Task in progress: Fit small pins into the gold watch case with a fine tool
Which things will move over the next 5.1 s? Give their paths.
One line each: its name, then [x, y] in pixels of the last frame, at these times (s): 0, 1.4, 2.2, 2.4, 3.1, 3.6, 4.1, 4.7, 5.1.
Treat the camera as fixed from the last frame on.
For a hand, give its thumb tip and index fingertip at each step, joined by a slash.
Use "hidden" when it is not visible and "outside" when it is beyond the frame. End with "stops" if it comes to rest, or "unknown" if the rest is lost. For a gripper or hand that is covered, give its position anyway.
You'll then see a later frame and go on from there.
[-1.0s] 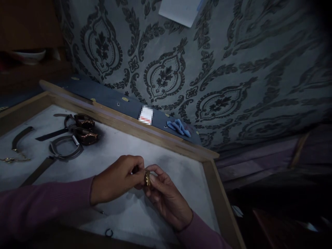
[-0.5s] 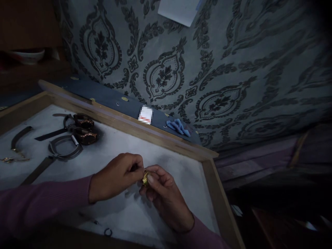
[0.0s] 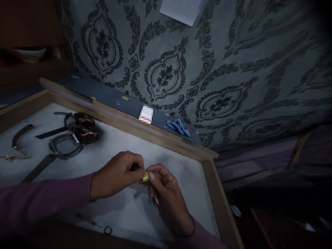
gold watch case: [146, 177] [144, 180] [144, 181] [144, 181] [150, 184] [149, 185] [153, 183] [155, 183] [155, 182]
left hand: [144, 171]/[139, 179] [142, 174]/[135, 182] [144, 175]/[135, 183] [144, 175]/[138, 182] [145, 170]/[144, 180] [146, 172]/[145, 179] [152, 171]/[154, 176] [152, 170]/[151, 176] [153, 166]/[149, 171]
right hand: [148, 171]/[146, 173] [144, 176]/[141, 176] [144, 177]/[142, 179] [145, 176]/[143, 177] [149, 171]/[147, 180] [148, 173]/[146, 181] [153, 173]/[149, 176] [153, 172]/[152, 175] [155, 169]/[148, 172]

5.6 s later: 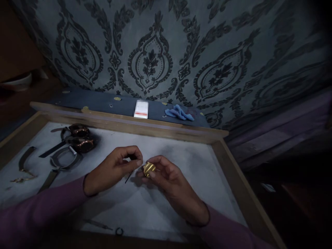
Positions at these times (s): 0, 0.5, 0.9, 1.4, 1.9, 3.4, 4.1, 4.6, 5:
left hand: [147, 161]/[142, 168] [146, 162]/[142, 168] [147, 163]/[145, 169] [146, 163]/[144, 169] [146, 165]/[144, 172] [145, 166]/[144, 173] [145, 169]/[144, 174] [146, 172]/[143, 173] [146, 175]/[141, 174]
right hand: [148, 170]/[148, 164] [148, 170]/[148, 163] [149, 170]/[147, 163] [148, 171]/[149, 169] [148, 171]/[149, 169] [147, 172]/[149, 173] [147, 173]/[146, 168] [146, 174]/[145, 165] [144, 175]/[144, 171]

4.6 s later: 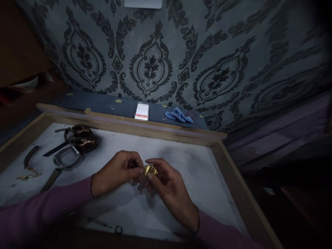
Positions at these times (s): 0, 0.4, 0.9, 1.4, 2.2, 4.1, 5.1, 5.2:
gold watch case: [150, 170] [149, 171] [148, 173] [147, 175] [148, 177] stops
left hand: [146, 171]/[143, 172] [145, 174]/[141, 173] [145, 175]/[141, 175] [145, 178]/[141, 177] [145, 180]/[141, 180] [140, 177]/[138, 175] [91, 213]/[89, 221] [94, 208]/[92, 215]
right hand: [145, 173]/[144, 165] [144, 174]/[144, 170] [142, 175]/[141, 173] [140, 176]/[143, 174] [138, 180]/[143, 176] stops

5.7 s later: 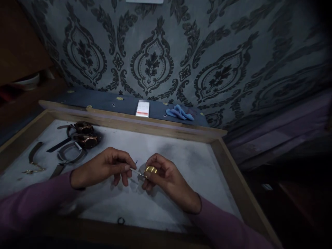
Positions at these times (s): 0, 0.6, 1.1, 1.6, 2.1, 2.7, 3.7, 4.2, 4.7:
thin metal spring bar tool: [133, 170] [135, 167] [131, 162] [133, 163] stops
left hand: [136, 168]/[135, 171] [141, 171]/[139, 177] [137, 164]/[137, 170] [135, 165]/[135, 171] stops

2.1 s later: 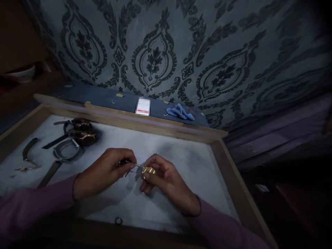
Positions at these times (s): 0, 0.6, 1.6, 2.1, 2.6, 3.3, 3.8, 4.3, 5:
left hand: [134, 165]/[134, 171] [133, 165]/[134, 173] [132, 165]/[133, 172] [133, 165]/[133, 172] [133, 165]/[133, 172] [135, 168]/[132, 175] [137, 168]/[134, 175] stops

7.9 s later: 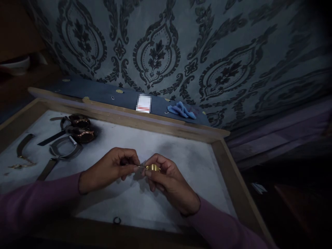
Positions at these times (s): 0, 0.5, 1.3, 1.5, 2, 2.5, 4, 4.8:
gold watch case: [153, 168] [153, 164] [154, 164] [150, 165] [147, 170] [156, 167] [157, 166] [143, 164]
thin metal spring bar tool: [135, 166] [130, 171] [128, 182] [120, 211] stops
left hand: [141, 168]/[137, 170] [134, 169]/[134, 174] [144, 170]/[145, 170] [143, 164]/[142, 167] [144, 167]/[143, 170] [143, 161]/[143, 164] [141, 165]/[140, 173] [141, 157]/[138, 164]
right hand: [143, 171]/[147, 168] [147, 164]/[149, 163] [144, 165]/[147, 162] [148, 161]/[148, 159] [143, 167]/[141, 172] [145, 166]/[144, 169] [148, 159]/[147, 167] [143, 161]/[140, 158]

